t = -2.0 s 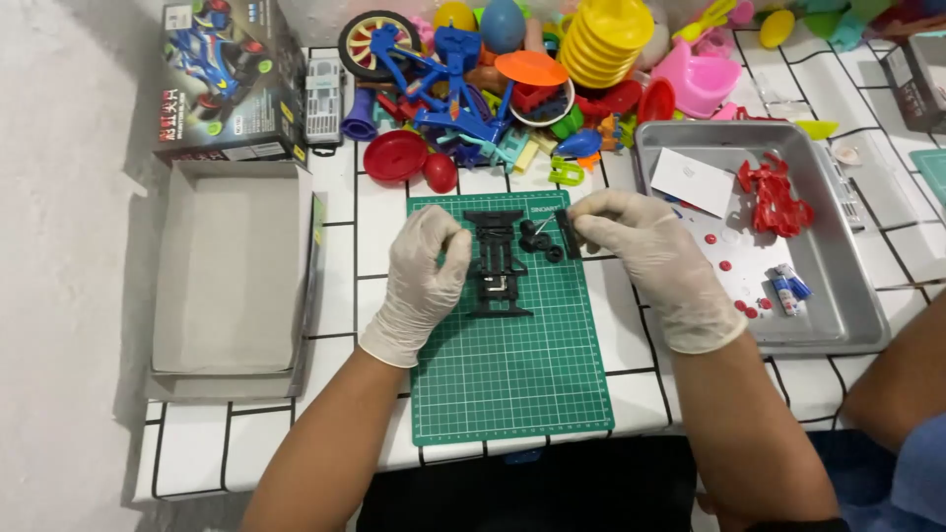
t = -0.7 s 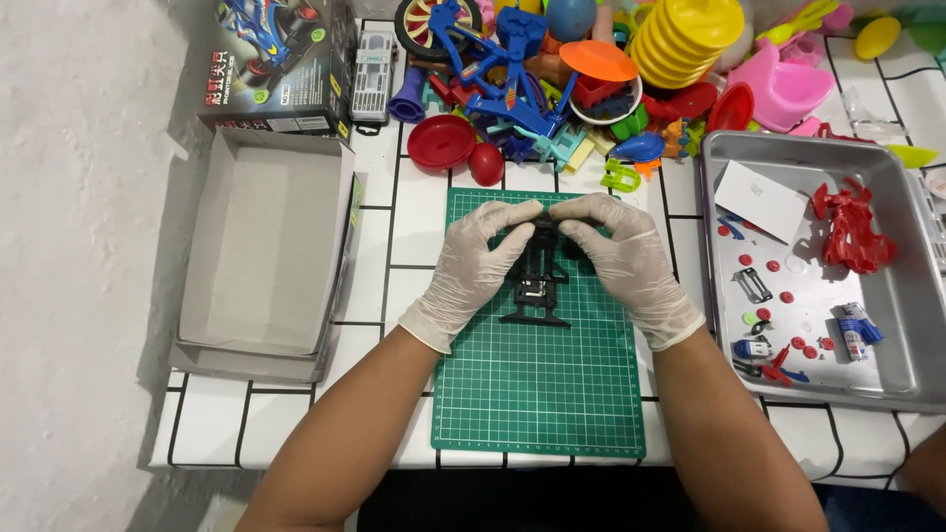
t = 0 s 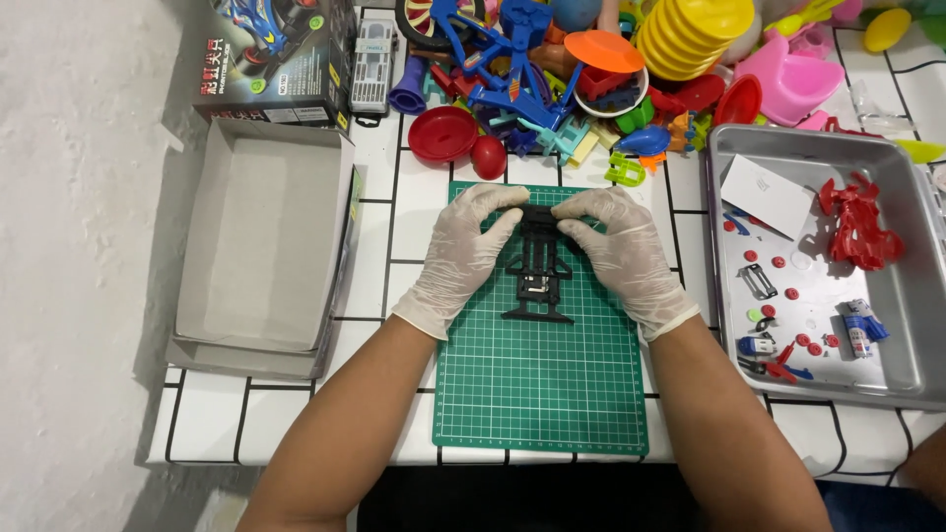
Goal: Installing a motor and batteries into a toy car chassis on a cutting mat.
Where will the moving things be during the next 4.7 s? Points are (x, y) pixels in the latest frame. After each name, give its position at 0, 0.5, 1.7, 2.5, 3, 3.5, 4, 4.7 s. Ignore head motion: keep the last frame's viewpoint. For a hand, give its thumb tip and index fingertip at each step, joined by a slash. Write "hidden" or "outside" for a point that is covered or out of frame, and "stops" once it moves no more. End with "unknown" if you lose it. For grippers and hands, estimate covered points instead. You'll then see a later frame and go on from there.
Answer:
left hand: (522, 211)/(529, 192) (527, 219)/(534, 203) (535, 210)/(545, 204) (533, 218)/(537, 196) (526, 222)/(537, 209) (525, 226)/(534, 215) stops
right hand: (558, 224)/(555, 210) (550, 224)/(550, 212) (531, 230)/(541, 200) (553, 223)/(551, 201) (558, 224)/(550, 212) (557, 229)/(550, 218) stops

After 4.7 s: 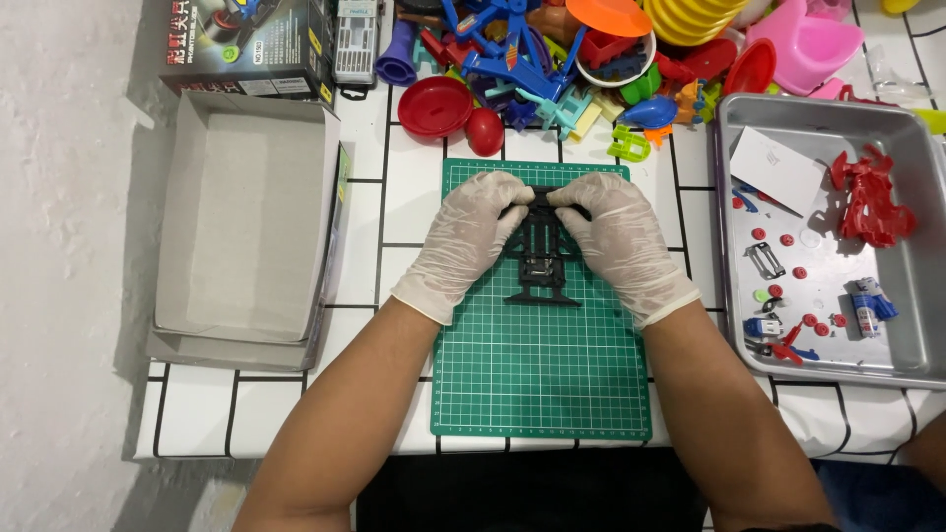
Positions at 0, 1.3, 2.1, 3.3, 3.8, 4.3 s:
black toy car chassis: (541, 250) (545, 245) (538, 225) stops
black plastic bumper piece: (541, 195) (544, 188) (543, 160) (547, 163) stops
left hand: (525, 206)/(534, 203) (532, 197)/(518, 203) (530, 175)/(525, 167) stops
right hand: (559, 213)/(553, 203) (558, 209)/(556, 193) (555, 189)/(564, 169) (557, 193)/(567, 172) stops

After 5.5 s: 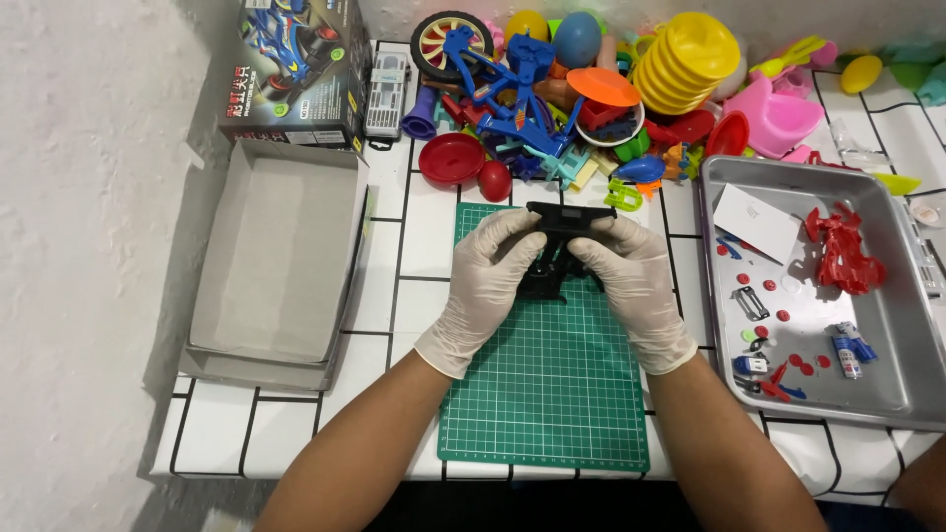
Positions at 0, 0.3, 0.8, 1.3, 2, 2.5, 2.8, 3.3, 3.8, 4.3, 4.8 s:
black toy car chassis: (553, 256) (557, 254) (553, 258) (544, 277) (544, 291) (545, 294) (545, 293) (532, 272) (540, 276) (536, 282) (545, 269)
black plastic bumper piece: (571, 214) (573, 229) (568, 221) (540, 217) (540, 228) (545, 230) (542, 230) (538, 209) (550, 213) (544, 218) (560, 209)
left hand: (544, 236)/(539, 216) (552, 245)/(549, 221) (545, 239)/(539, 222) (541, 232)/(530, 228) (550, 237)/(541, 243) (558, 242)/(549, 248) (556, 239)/(547, 246) (530, 218)/(525, 222) (542, 224)/(536, 224) (541, 230)/(533, 235) (549, 246)/(561, 230)
right hand: (568, 241)/(579, 226) (557, 249)/(566, 227) (563, 246)/(571, 232) (547, 252)/(554, 202) (552, 262)/(545, 217) (540, 259)/(545, 220) (545, 260)/(544, 224) (585, 222)/(583, 209) (565, 232)/(558, 248) (562, 236)/(556, 248) (573, 228)/(567, 239)

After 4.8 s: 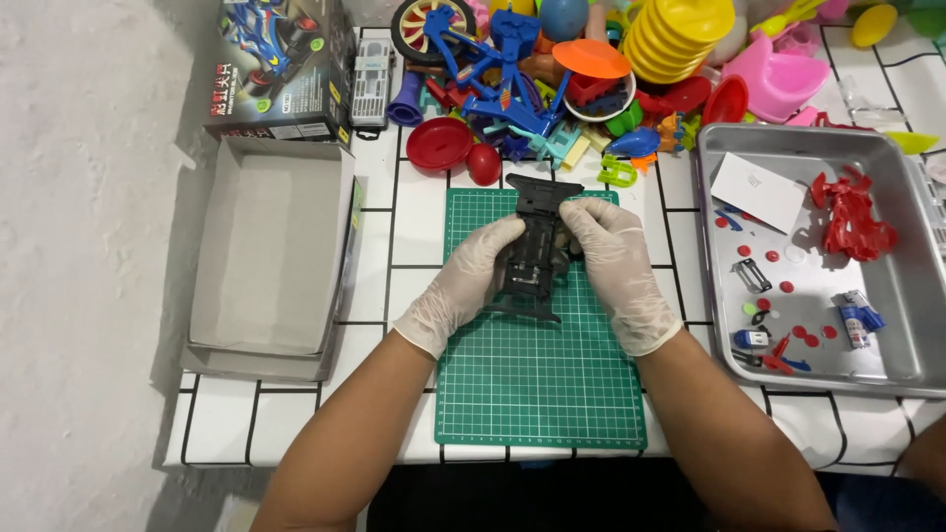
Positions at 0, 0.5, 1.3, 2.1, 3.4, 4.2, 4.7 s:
black toy car chassis: (532, 250) (522, 239) (506, 244) (506, 250) (497, 257) stops
black plastic bumper piece: (544, 188) (522, 180) (507, 189) (508, 198) (504, 211) stops
small silver motor with blue cap: (751, 338) (751, 338) (751, 337) (779, 307) (589, 285) (601, 281) (598, 281)
left hand: (533, 226)/(547, 209) (513, 217)/(525, 214) (497, 218)/(498, 213) (498, 226)/(499, 250) (488, 240)/(470, 246) (591, 302)/(582, 278) (587, 301)/(581, 284)
right hand: (559, 207)/(555, 218) (580, 188)/(574, 200) (766, 343)/(755, 314) (779, 321)/(783, 301) (583, 300)/(576, 266) (579, 296)/(593, 266) (580, 295)/(591, 266)

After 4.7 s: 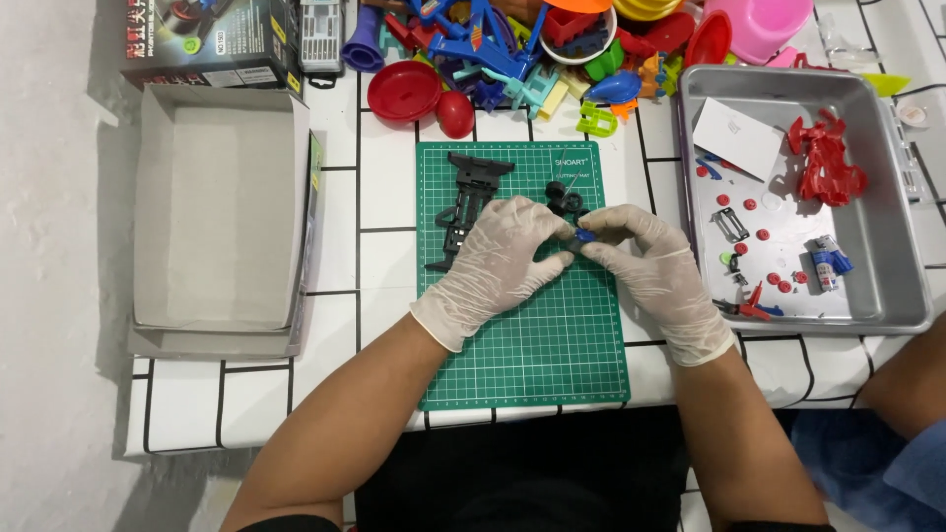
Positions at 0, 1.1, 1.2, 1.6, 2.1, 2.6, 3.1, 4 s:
small silver motor with blue cap: (582, 236) (571, 247) (571, 248) (571, 246) (567, 249) (565, 249) (564, 251) (521, 183)
left hand: (570, 258)/(564, 240) (563, 260)/(562, 236) (565, 264)/(560, 240) (568, 262)/(557, 245) (569, 263)/(557, 246) (569, 263)/(556, 247) (566, 265)/(556, 248) (521, 185)/(534, 179)
right hand: (564, 251)/(575, 220) (562, 260)/(567, 236) (563, 260)/(565, 236) (578, 232)/(572, 219) (558, 242)/(565, 238) (561, 244)/(568, 240) (559, 246)/(567, 239) (518, 202)/(535, 174)

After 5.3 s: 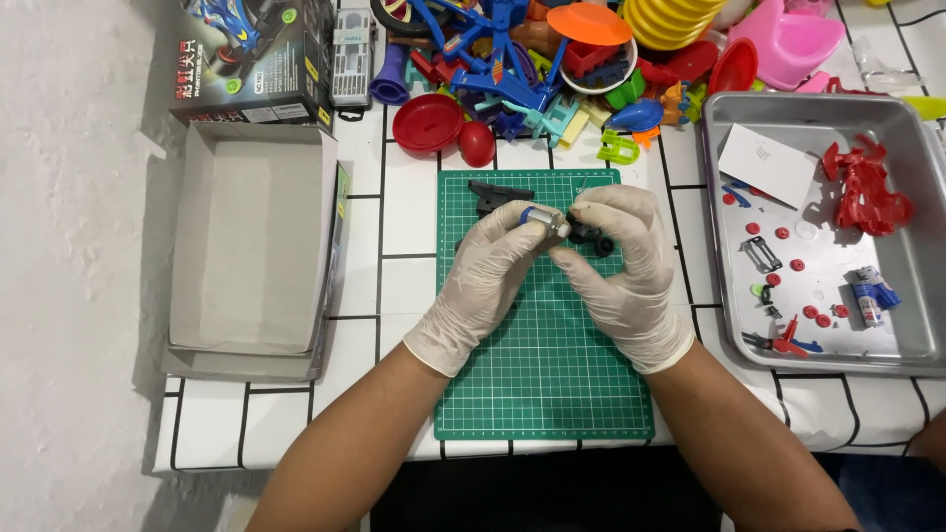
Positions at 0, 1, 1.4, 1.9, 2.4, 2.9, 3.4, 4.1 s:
black toy car chassis: (492, 208) (492, 208) (492, 208) (492, 208) (492, 208) (492, 208) (492, 208) (481, 260)
small silver motor with blue cap: (542, 220) (547, 224) (548, 225) (548, 229) (540, 231) (548, 229) (574, 197) (551, 220)
left hand: (548, 224)/(554, 224) (563, 230)/(562, 214) (567, 235)/(565, 213) (570, 243)/(564, 216) (558, 242)/(546, 220) (571, 254)/(544, 221) (452, 183)/(456, 174) (479, 217)/(458, 230)
right hand: (547, 246)/(573, 212) (556, 234)/(569, 218) (557, 237)/(568, 223) (558, 236)/(567, 223) (566, 238)/(573, 203) (544, 238)/(554, 213) (570, 216)/(574, 180) (549, 235)/(545, 219)

